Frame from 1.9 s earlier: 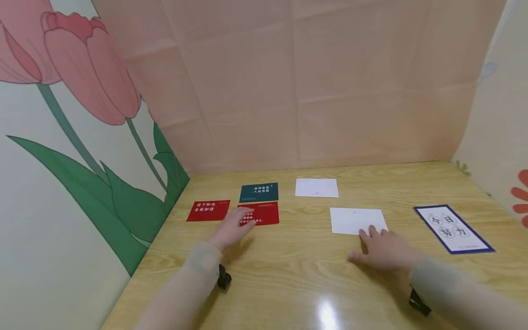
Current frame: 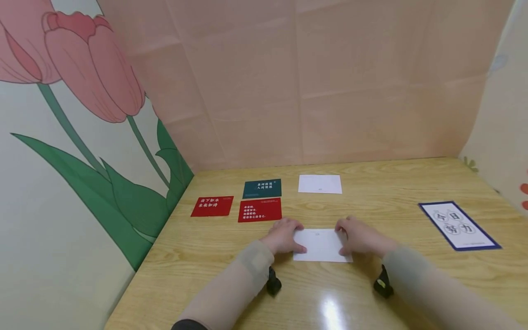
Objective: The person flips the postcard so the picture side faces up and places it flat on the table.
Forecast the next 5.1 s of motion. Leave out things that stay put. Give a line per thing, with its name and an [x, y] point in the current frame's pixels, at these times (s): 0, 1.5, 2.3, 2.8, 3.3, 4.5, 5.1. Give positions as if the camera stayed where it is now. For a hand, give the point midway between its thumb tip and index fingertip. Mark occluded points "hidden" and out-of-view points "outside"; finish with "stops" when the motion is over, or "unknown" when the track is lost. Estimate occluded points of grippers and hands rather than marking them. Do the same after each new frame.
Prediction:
blue postcard with white characters and a white back: [322, 245] [322, 244] [321, 236] [320, 227] [320, 220] stops
left hand: [316, 241] [310, 239] [307, 223] [301, 218] [302, 213] [304, 213] [306, 216]
right hand: [346, 243] [348, 239] [350, 227] [350, 217] [352, 211] [354, 221] [356, 223]

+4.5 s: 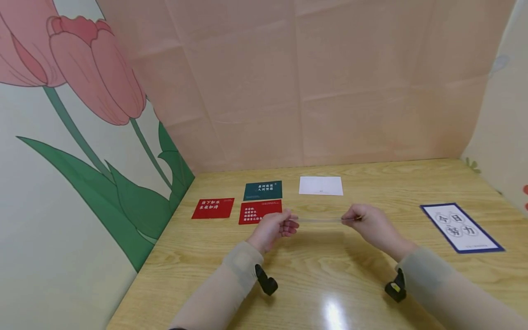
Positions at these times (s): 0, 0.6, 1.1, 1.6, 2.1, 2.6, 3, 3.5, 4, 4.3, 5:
blue postcard with white characters and a white back: [320, 220] [320, 220] [319, 221] [320, 224] [320, 227] [321, 234] [320, 235] stops
left hand: [305, 214] [307, 218] [306, 219] [307, 221] [303, 216] [307, 225] [308, 226] [309, 231] [308, 229] [316, 238] [325, 262]
right hand: [354, 223] [357, 225] [357, 215] [353, 215] [350, 219] [350, 227] [349, 229] [349, 232] [350, 232] [351, 226] [348, 247]

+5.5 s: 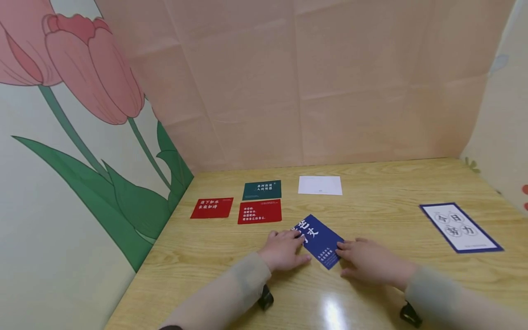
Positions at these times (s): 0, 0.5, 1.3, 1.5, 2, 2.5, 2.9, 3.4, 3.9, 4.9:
blue postcard with white characters and a white back: [321, 241] [324, 246] [356, 231] [364, 223] [375, 209] [378, 197] [379, 193] stops
white postcard with black characters: [320, 185] [320, 185] [320, 185] [320, 185] [320, 185] [322, 187] [324, 200] [322, 221] [320, 237] [319, 259]
left hand: [319, 249] [327, 251] [323, 218] [321, 210] [326, 200] [330, 203] [332, 219] [331, 244] [330, 266] [326, 289]
right hand: [348, 265] [334, 283] [358, 267] [366, 255] [375, 236] [379, 220] [380, 215] [380, 212] [362, 221] [342, 252]

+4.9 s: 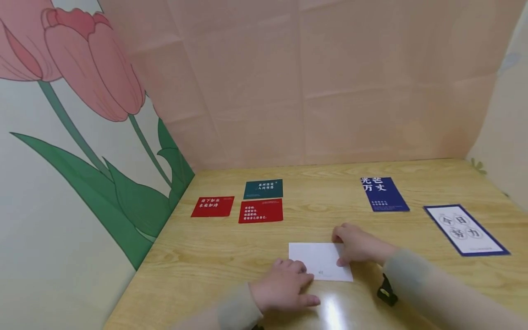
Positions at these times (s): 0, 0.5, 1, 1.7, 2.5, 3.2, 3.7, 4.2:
white postcard with black characters: [320, 261] [320, 263] [320, 262] [321, 262] [320, 262] [320, 261] [321, 250] [319, 240]
left hand: [327, 291] [308, 255] [307, 255] [308, 254] [307, 254] [307, 251] [308, 240] [303, 230]
right hand: [343, 254] [344, 255] [345, 255] [345, 255] [346, 255] [347, 255] [351, 240] [351, 229]

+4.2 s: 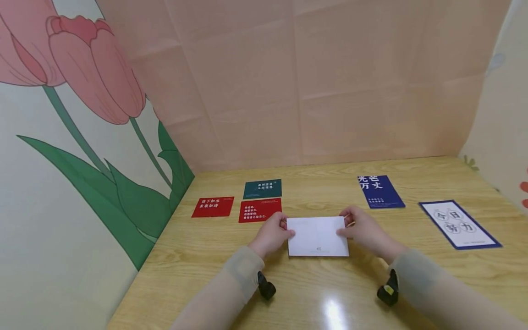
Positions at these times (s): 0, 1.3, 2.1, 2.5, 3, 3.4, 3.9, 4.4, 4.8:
white postcard with black characters: [318, 237] [317, 223] [319, 218] [319, 219] [320, 223] [319, 228] [318, 234] stops
left hand: [302, 227] [302, 215] [305, 219] [306, 222] [306, 226] [303, 223] [304, 230] [305, 234] [306, 236]
right hand: [348, 225] [354, 224] [358, 224] [359, 209] [353, 218] [351, 224] [349, 231] [348, 234] [348, 236]

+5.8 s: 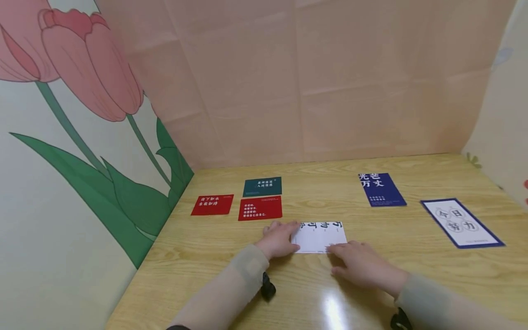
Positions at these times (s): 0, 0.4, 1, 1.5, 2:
white postcard with black characters: [318, 237] [322, 236] [331, 234] [331, 228] hidden
left hand: [312, 237] [312, 244] [328, 265] [339, 262] unknown
right hand: [339, 261] [347, 252] [349, 231] [342, 232] unknown

